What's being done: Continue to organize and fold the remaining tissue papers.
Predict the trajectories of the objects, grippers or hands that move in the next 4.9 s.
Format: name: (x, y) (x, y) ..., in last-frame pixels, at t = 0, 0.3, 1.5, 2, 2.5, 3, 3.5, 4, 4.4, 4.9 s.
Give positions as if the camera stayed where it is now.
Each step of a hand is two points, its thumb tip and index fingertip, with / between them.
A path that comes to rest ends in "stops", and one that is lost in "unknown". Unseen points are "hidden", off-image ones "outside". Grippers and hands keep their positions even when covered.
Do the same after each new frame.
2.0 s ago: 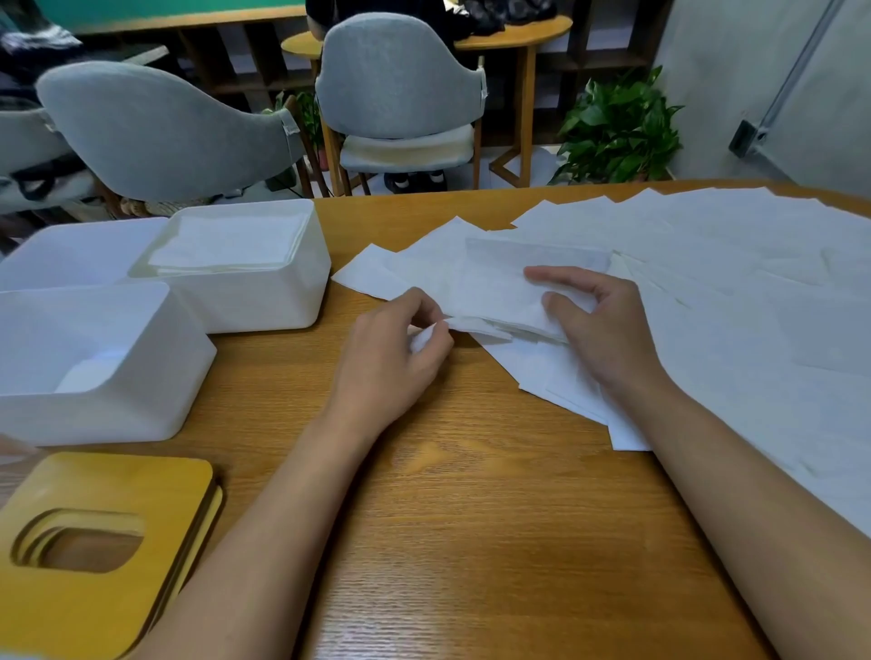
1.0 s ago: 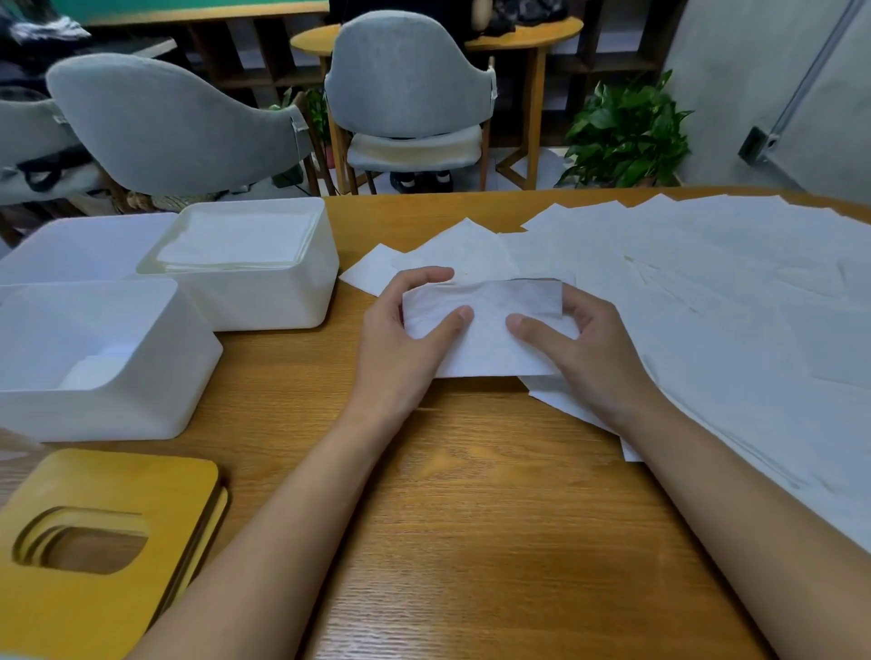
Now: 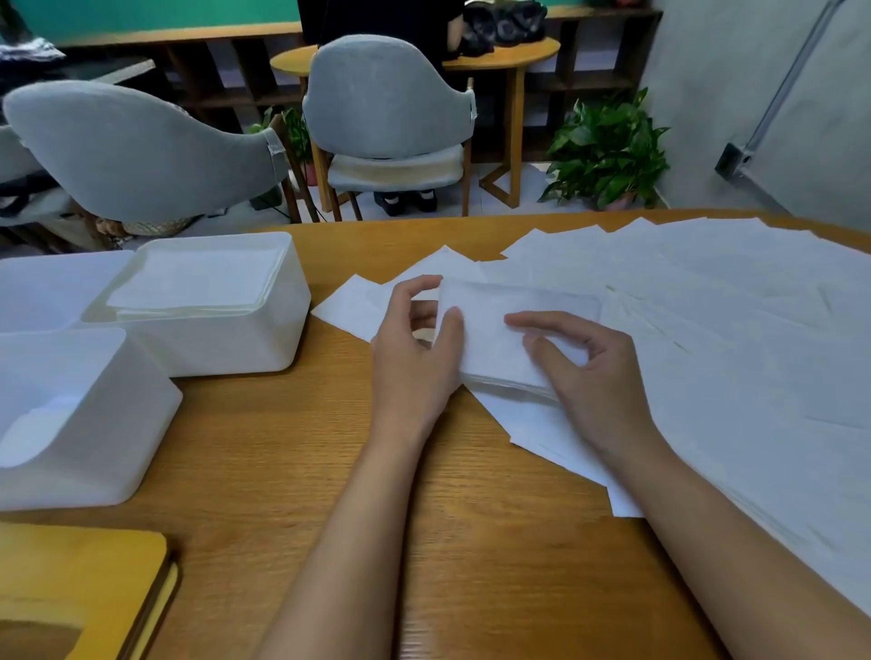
stack of folded white tissues: (510, 331) (522, 328) (537, 324) (505, 372) (517, 338) (516, 344) (508, 348) (495, 349) (516, 326) (512, 332)
white tissue sheet: hidden (428, 318) (467, 278) (500, 323) (517, 336) hidden hidden hidden hidden hidden
white tissue sheet: (354, 308) (354, 308) (354, 308) (354, 308) (354, 308) (354, 308) (354, 308) (354, 308) (400, 331) (417, 334)
left hand: (450, 310)/(441, 280) (431, 338)/(411, 303) (481, 323)/(476, 329) (450, 298)/(423, 269) (468, 317)/(449, 293) (487, 315)/(457, 275) (494, 334)/(470, 282) (465, 321)/(443, 274) (397, 337)/(385, 314) (405, 307)/(413, 314)
right hand: (530, 335)/(511, 324) (546, 331)/(526, 315) (515, 356)/(510, 309) (529, 339)/(523, 335) (537, 326)/(535, 287) (535, 325)/(582, 252) (525, 335)/(566, 260) (525, 351)/(507, 333) (544, 337)/(526, 317) (538, 337)/(519, 319)

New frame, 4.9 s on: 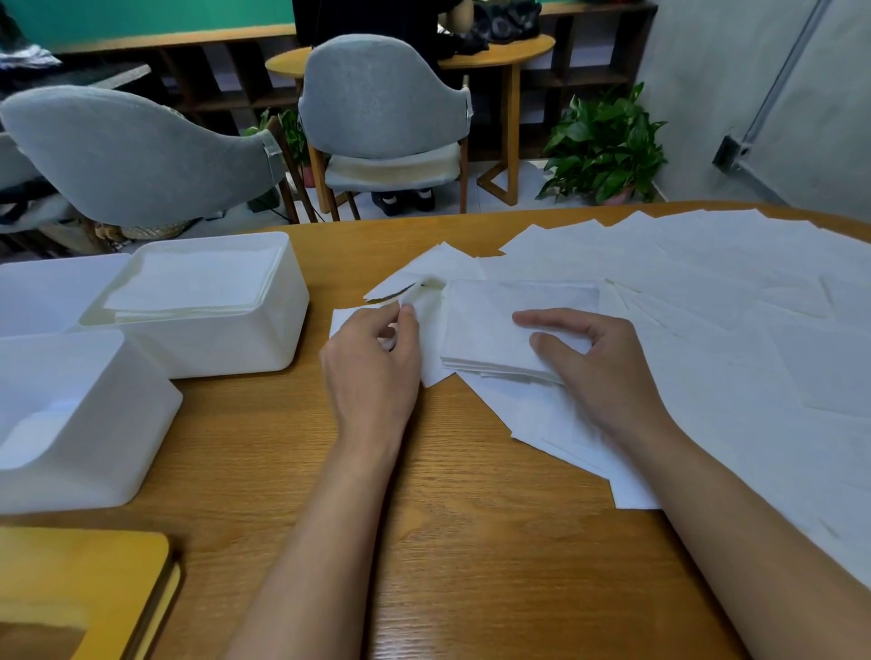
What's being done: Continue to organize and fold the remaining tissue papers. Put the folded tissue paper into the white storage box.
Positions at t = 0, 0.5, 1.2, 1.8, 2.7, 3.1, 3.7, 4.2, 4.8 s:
stack of folded white tissues: (510, 327) (547, 334) (510, 346) (507, 346) (510, 348) (515, 354) (345, 323) (189, 260) (208, 275)
white tissue sheet: (415, 331) (483, 312) (504, 332) (511, 344) hidden hidden hidden hidden hidden
left hand: (403, 304)/(411, 311) (527, 349)/(528, 338) (457, 305)/(449, 292) (468, 312)/(458, 309) (477, 347)/(453, 308) (487, 336)/(470, 298) (295, 296)/(278, 251) (118, 251)/(128, 228) (153, 285)/(165, 255)
right hand: (536, 331)/(517, 313) (540, 306)/(523, 335) (552, 305)/(534, 311) (532, 323)/(537, 259) (516, 341)/(541, 279) (511, 334)/(557, 263) (385, 335)/(367, 304) (206, 259)/(222, 221) (224, 284)/(234, 240)

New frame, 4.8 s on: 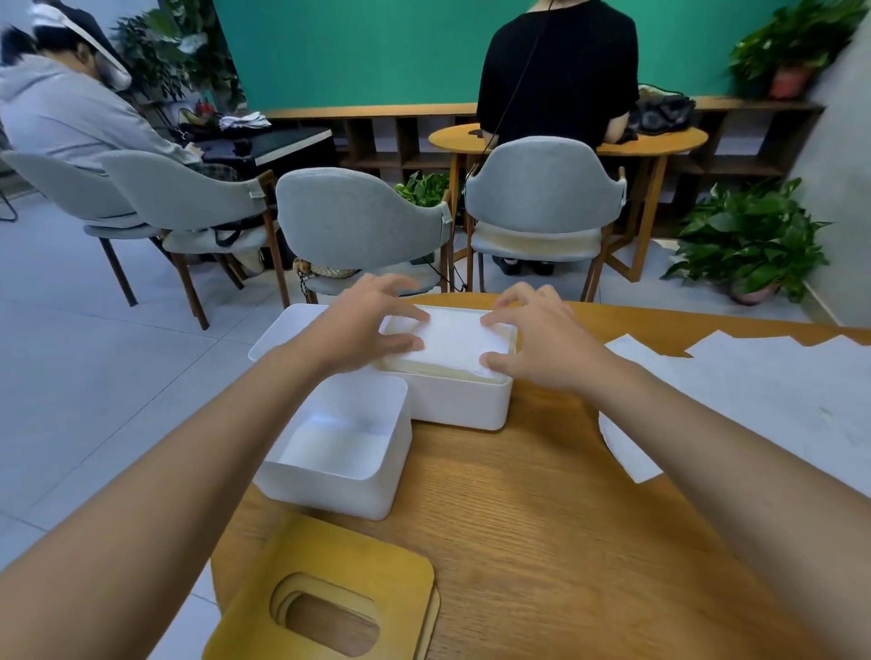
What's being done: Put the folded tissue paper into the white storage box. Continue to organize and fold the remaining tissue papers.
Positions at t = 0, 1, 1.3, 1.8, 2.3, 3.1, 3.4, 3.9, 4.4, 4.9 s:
stack of folded white tissues: hidden hidden hidden (632, 429) (648, 437) (722, 453) (730, 453) (754, 437) (748, 433) (774, 423)
white tissue sheet: hidden hidden hidden hidden hidden (643, 374) (643, 374) (626, 393) (663, 419) (699, 477)
left hand: (420, 345)/(426, 320) (422, 340)/(431, 309) (522, 361)/(537, 341) (615, 420)/(601, 381) (625, 412)/(631, 401) (687, 439)/(668, 392) (668, 423)/(658, 393) (620, 420)/(607, 391) (637, 416)/(645, 413) (664, 427)/(694, 438)
right hand: (477, 355)/(479, 317) (490, 345)/(490, 307) (585, 357)/(575, 337) (718, 481)/(703, 455) (715, 474)/(695, 456) (764, 462)/(798, 419) (752, 475)/(735, 457) (782, 458)/(762, 443) (786, 458)/(763, 438) (780, 439)/(764, 425)

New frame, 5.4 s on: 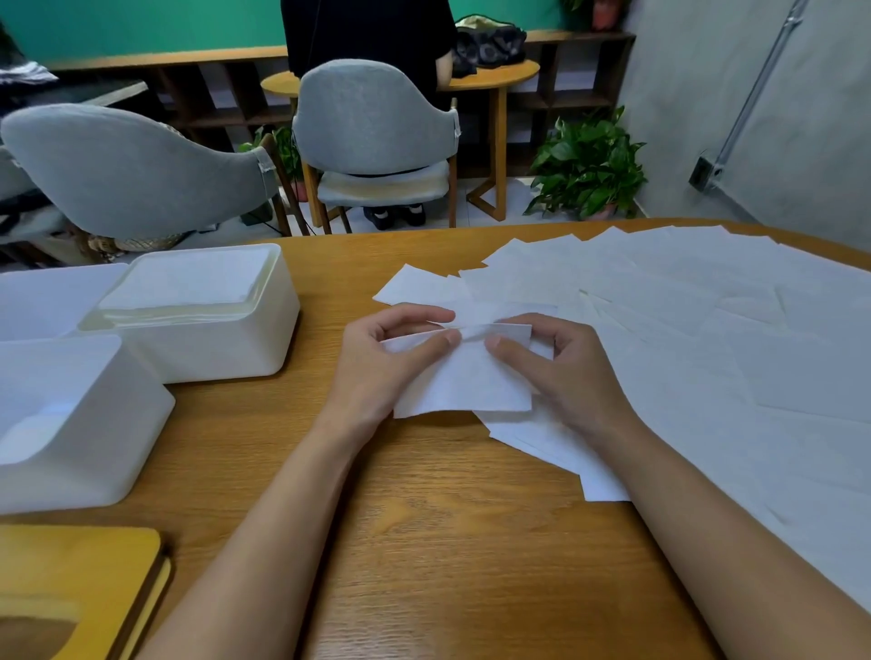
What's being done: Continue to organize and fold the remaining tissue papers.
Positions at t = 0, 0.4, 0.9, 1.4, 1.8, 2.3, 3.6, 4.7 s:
stack of folded white tissues: (510, 317) (482, 354) (477, 356) (538, 323) (527, 316) (525, 313) (523, 365) (500, 349)
white tissue sheet: hidden hidden hidden (437, 340) (446, 352) (451, 354) (456, 364) (474, 361)
left hand: (453, 334)/(447, 319) (453, 325)/(444, 316) (449, 320)/(436, 296) (448, 364)/(451, 331) (450, 352)/(456, 337) (431, 349)/(443, 344) (434, 325)/(445, 313) (448, 326)/(446, 317)
right hand: (494, 338)/(491, 330) (472, 351)/(491, 271) (500, 342)/(477, 332) (569, 328)/(547, 305) (559, 329)/(537, 305) (561, 334)/(536, 304) (498, 333)/(492, 340) (530, 324)/(515, 266)

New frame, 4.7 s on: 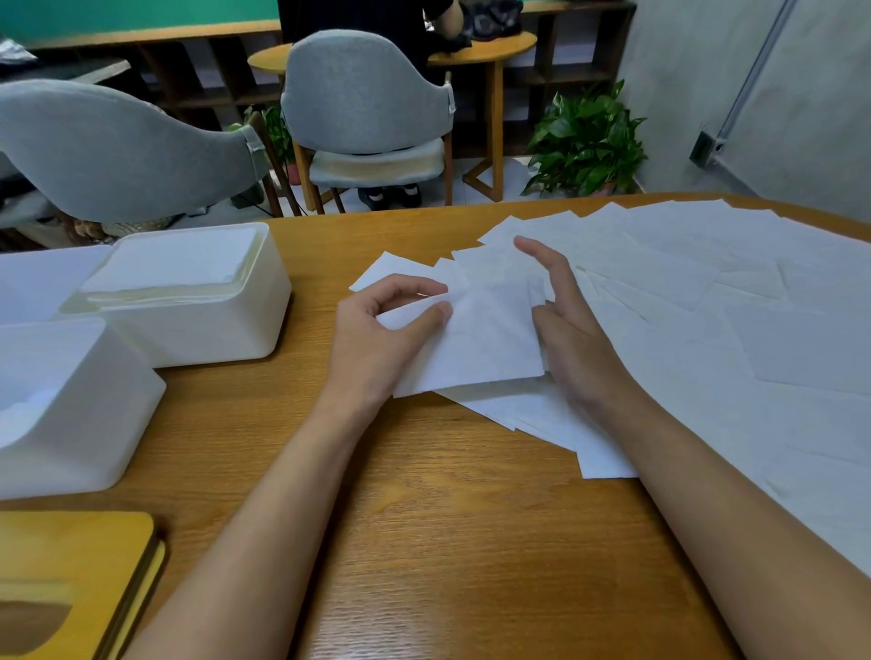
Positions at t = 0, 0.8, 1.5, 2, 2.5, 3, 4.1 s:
stack of folded white tissues: (497, 327) (479, 330) (504, 315) (502, 309) (503, 304) (540, 332) (487, 307)
white tissue sheet: (391, 269) (391, 269) (395, 295) (411, 312) (460, 322) (465, 319) hidden
left hand: (443, 305)/(441, 295) (439, 301)/(430, 277) (411, 323)/(406, 299) (381, 334)/(406, 311) (425, 335)/(444, 313) (433, 302)/(420, 267) (458, 301)/(427, 259)
right hand: (527, 301)/(511, 241) (504, 302)/(521, 238) (537, 313)/(519, 298) (543, 314)/(520, 287) (494, 313)/(485, 302) (514, 301)/(505, 288) (512, 295)/(547, 213)

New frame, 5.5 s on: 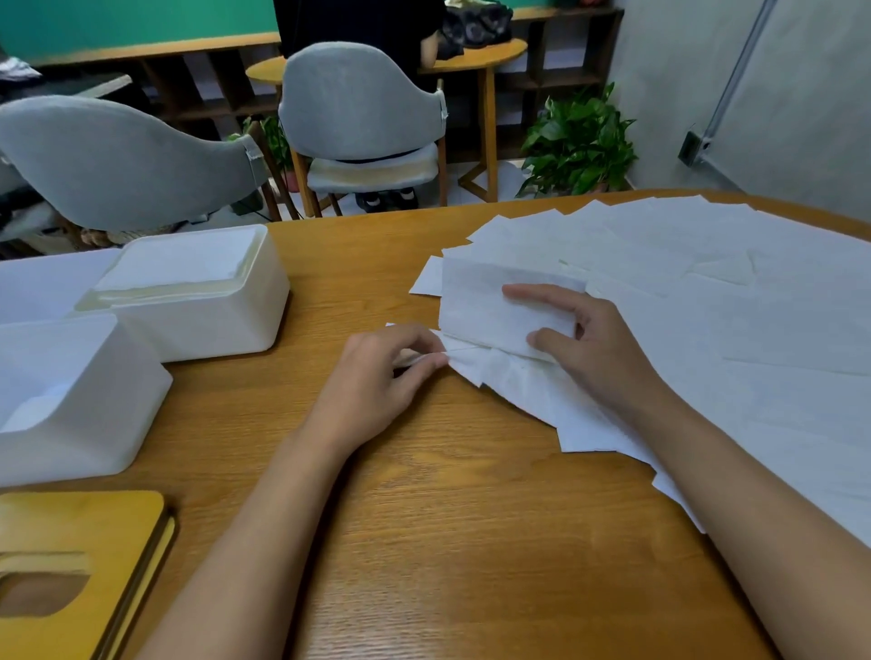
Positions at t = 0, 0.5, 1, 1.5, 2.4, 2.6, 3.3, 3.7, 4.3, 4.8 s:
stack of folded white tissues: (501, 306) (493, 334) (527, 354) (518, 357) (491, 338) (486, 345) (523, 315) (519, 316) (536, 346) (495, 347)
white tissue sheet: (456, 358) (415, 385) (449, 362) (463, 382) hidden hidden hidden hidden hidden hidden
white tissue sheet: hidden hidden hidden hidden (522, 407) (522, 407) (524, 389) (545, 387) (493, 340) (495, 340)
left hand: (444, 357)/(441, 358) (433, 331)/(442, 331) (452, 336)/(453, 331) (460, 345)/(451, 324) (470, 329)/(449, 277) (465, 337)/(444, 278) (501, 400)/(495, 385) (476, 355)/(475, 360) (442, 316)/(447, 318) (456, 335)/(439, 304)
right hand: (529, 333)/(507, 289) (480, 378)/(474, 329) (501, 333)/(496, 335) (481, 355)/(469, 320) (519, 311)/(534, 246) (508, 335)/(484, 316) (557, 313)/(533, 298) (552, 312)/(527, 298) (515, 318)/(515, 338) (515, 325)/(514, 262)

